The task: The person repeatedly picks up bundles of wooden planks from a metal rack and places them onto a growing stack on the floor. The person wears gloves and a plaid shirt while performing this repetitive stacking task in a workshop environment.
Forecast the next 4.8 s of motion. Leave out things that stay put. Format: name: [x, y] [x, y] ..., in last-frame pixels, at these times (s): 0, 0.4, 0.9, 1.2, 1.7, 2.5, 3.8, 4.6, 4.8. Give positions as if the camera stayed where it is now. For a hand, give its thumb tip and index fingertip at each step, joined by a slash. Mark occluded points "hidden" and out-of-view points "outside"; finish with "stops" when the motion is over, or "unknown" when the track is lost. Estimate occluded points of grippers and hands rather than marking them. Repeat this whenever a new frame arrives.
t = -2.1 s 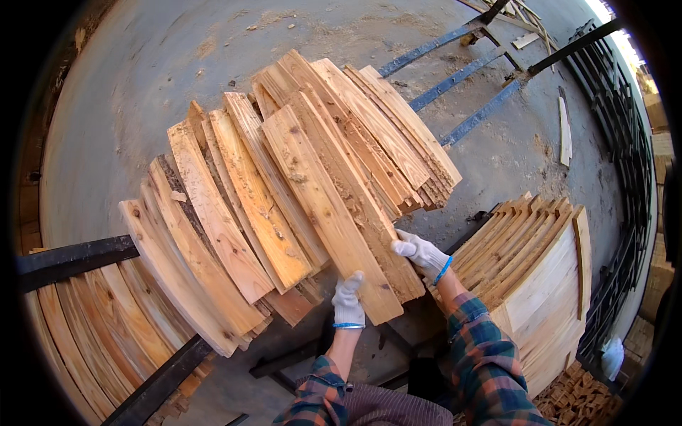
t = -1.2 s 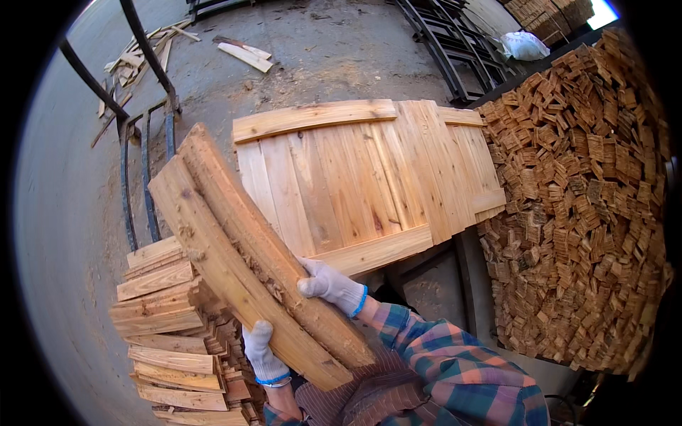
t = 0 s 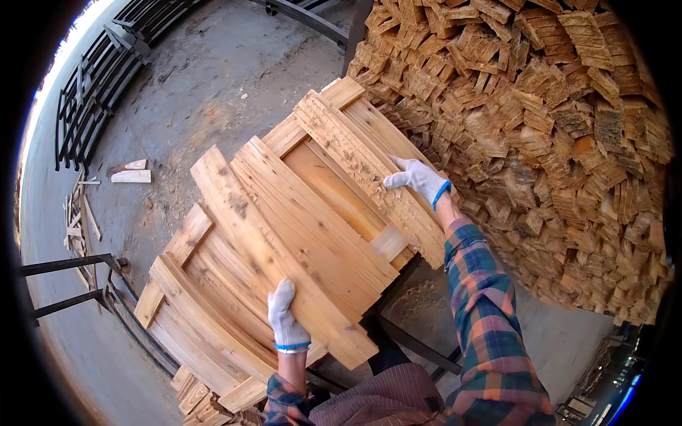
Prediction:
bundle of knotty wooden planks: [279, 259] [312, 223] [268, 257] [267, 254] [293, 238] [288, 240] [265, 262] stops
bundle of rough wooden planks: [368, 176] [372, 156] [362, 156] [360, 155] [378, 159] [377, 150] [382, 140] stops
pale grained wooden plank: hidden hidden hidden hidden hidden hidden [314, 182] [261, 146] [249, 153]
left hand: [285, 286]/[291, 276] [313, 240]/[318, 236] [275, 274]/[277, 272] [275, 272]/[278, 270] [291, 253]/[299, 251] [285, 230]/[261, 205] [206, 253]/[173, 228] [213, 244]/[180, 219] [177, 247]/[152, 228]
right hand: [382, 186]/[383, 163] [380, 186]/[384, 137] [364, 175]/[370, 132] [361, 181]/[370, 136] [307, 244]/[318, 221] [394, 153]/[400, 130] [362, 227]/[354, 176] [275, 131]/[251, 130] [262, 168]/[242, 147]

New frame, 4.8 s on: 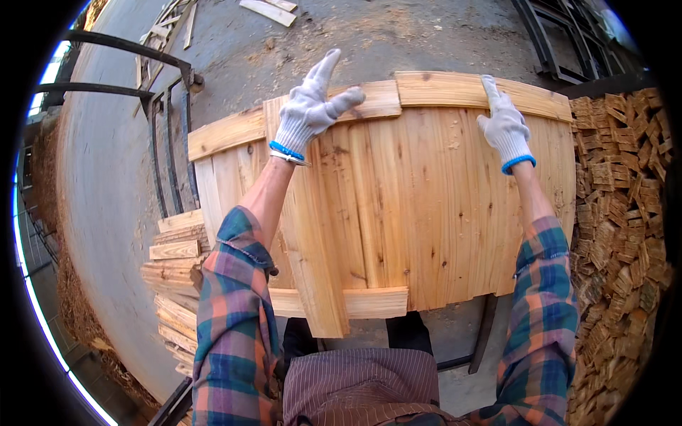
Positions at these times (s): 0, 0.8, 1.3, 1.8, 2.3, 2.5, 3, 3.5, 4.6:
pale grained wooden plank: [485, 94] [499, 91] stops
wide pale wooden plank: [309, 224] [313, 231] [237, 238] [231, 224] [215, 232] stops
light wooden plank: hidden [376, 217] [292, 225] [271, 216] [279, 194] [229, 227] stops
bark-edged wooden plank: hidden hidden hidden hidden [200, 358] [200, 358] [211, 350] [205, 349] [218, 361]
reddish wooden plank: hidden hidden hidden hidden hidden hidden hidden [194, 316] [220, 323]
bundle of pale and yellow planks: hidden hidden hidden hidden [188, 316] [188, 316] [187, 314] [184, 311] [205, 321]
left hand: [356, 104]/[326, 60] [333, 237]/[315, 221] [244, 236]/[238, 225] [229, 223]/[228, 215] [211, 254]/[197, 249] [222, 337]/[218, 342] [243, 375]/[257, 364] [238, 364]/[242, 354] [228, 373]/[238, 367]
right hand: [481, 116]/[481, 82] [354, 217]/[386, 172] [283, 225]/[308, 202] [262, 206]/[284, 179] [268, 191]/[279, 161] [212, 286]/[199, 259] [214, 320]/[216, 298] [211, 314]/[221, 306] [229, 327]/[245, 323]

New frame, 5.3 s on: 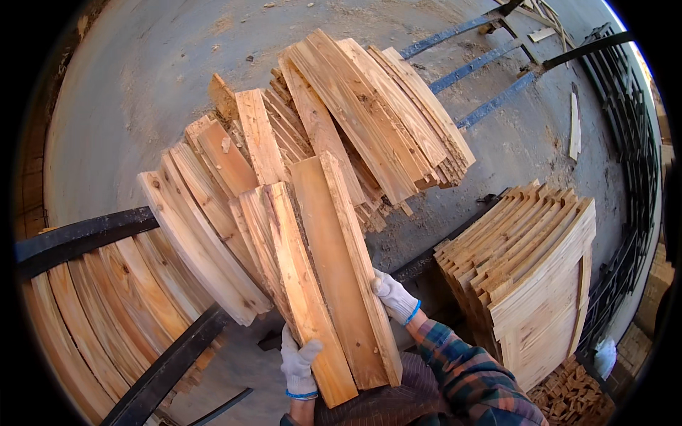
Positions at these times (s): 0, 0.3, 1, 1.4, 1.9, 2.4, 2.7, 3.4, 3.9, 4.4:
bark-edged wooden plank: [304, 298] [343, 306] [595, 264] [606, 266] [540, 285] [527, 271] [533, 277] [536, 285] [538, 283] [528, 265]
reddish wooden plank: [336, 275] [392, 284] [612, 319] [615, 320] [549, 305] [540, 302] [541, 300] [550, 310] [563, 312] [519, 377]
bundle of pale and yellow planks: [359, 266] [431, 281] [609, 355] [604, 355] [556, 327] [545, 321] [546, 319] [552, 320] [562, 333] [562, 333]
left hand: [318, 342]/[298, 316] [362, 368]/[339, 323] [553, 341]/[567, 329] [571, 336]/[587, 314] [557, 317]/[549, 297] [548, 312]/[541, 288] [548, 309]/[541, 291] [546, 312]/[539, 290] [548, 309]/[539, 290] [556, 306]/[548, 286]
right hand: [374, 282]/[356, 269] [437, 308]/[403, 281] [569, 376]/[583, 348] [578, 368]/[578, 352] [557, 323]/[542, 318] [502, 365]/[514, 353] [506, 362]/[512, 353] [542, 326]/[539, 326] [554, 313]/[566, 315] [513, 384]/[529, 369]

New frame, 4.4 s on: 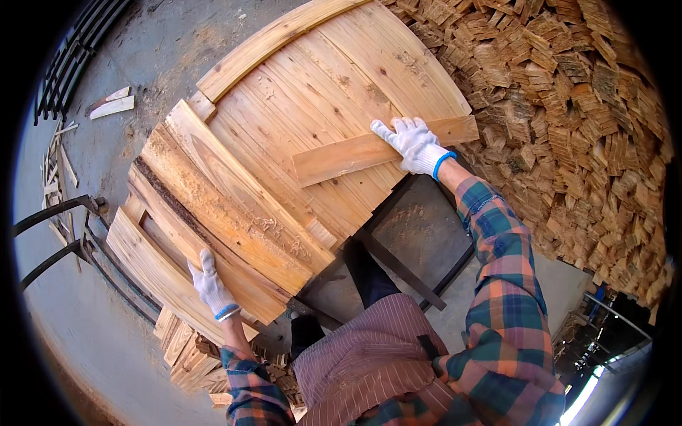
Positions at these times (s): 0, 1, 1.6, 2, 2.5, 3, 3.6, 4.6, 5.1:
bark-edged wooden plank: [202, 250] [195, 242] [202, 237] [206, 244] [186, 297] [186, 296] [256, 171] [265, 165] [297, 136]
bundle of pale and yellow planks: [240, 197] [240, 197] [208, 201] [224, 203] [254, 180] [242, 190] [234, 197] stops
left hand: [201, 251]/[197, 248] [205, 251]/[193, 255] [230, 244]/[200, 251] [211, 248]/[208, 246] [191, 303]/[188, 295] [188, 305]/[186, 296] [257, 184]/[243, 182] [168, 295]/[169, 297] [169, 297]/[171, 299]
right hand: [403, 147]/[372, 122] [336, 188]/[316, 150] [230, 229]/[233, 182] [240, 213]/[243, 171] [261, 185]/[268, 153] [248, 203]/[256, 166] [260, 176]/[263, 149] [274, 177]/[275, 145] [310, 144]/[316, 126]

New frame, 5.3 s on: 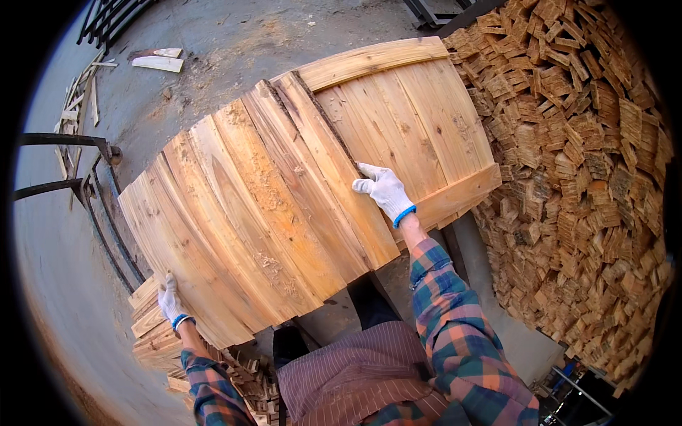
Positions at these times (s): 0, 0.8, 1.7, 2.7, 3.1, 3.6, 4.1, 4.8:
bark-edged wooden plank: [339, 170] [384, 154] [349, 158] [340, 165] [338, 165] [327, 172] [352, 157] [352, 162]
right hand: [354, 183]/[359, 166] [431, 172]/[424, 150] [357, 169]/[366, 147] [349, 171]/[355, 154] [357, 174]/[357, 161] [326, 200]/[345, 161] [364, 179]/[372, 157] [371, 172]/[373, 167]

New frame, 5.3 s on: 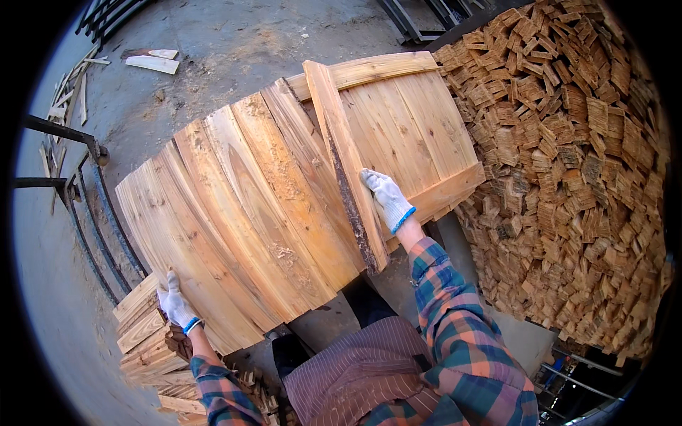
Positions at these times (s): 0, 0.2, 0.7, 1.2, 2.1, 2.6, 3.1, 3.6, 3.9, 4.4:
bark-edged wooden plank: [345, 165] [340, 176] [123, 122] stops
bundle of brown wooden planks: hidden hidden [154, 364] [154, 364] [154, 364] [156, 372] [162, 373] [194, 381] [212, 378] [104, 379]
left hand: [170, 272]/[164, 272] [174, 273]/[165, 279] [180, 273]/[172, 281] [184, 260]/[175, 270] [218, 411]/[219, 412] [180, 379]/[191, 381] [184, 377]/[189, 368] [225, 397]/[225, 385] [226, 388]/[226, 376] [170, 388]/[160, 369]
right hand: [363, 174]/[357, 173] [355, 182]/[356, 178] [179, 123]/[188, 98] [214, 296]/[200, 271] [187, 350]/[176, 326] [188, 367]/[161, 345] [191, 375]/[177, 364] [205, 397]/[198, 371] [199, 394]/[198, 375] [194, 418]/[122, 375]

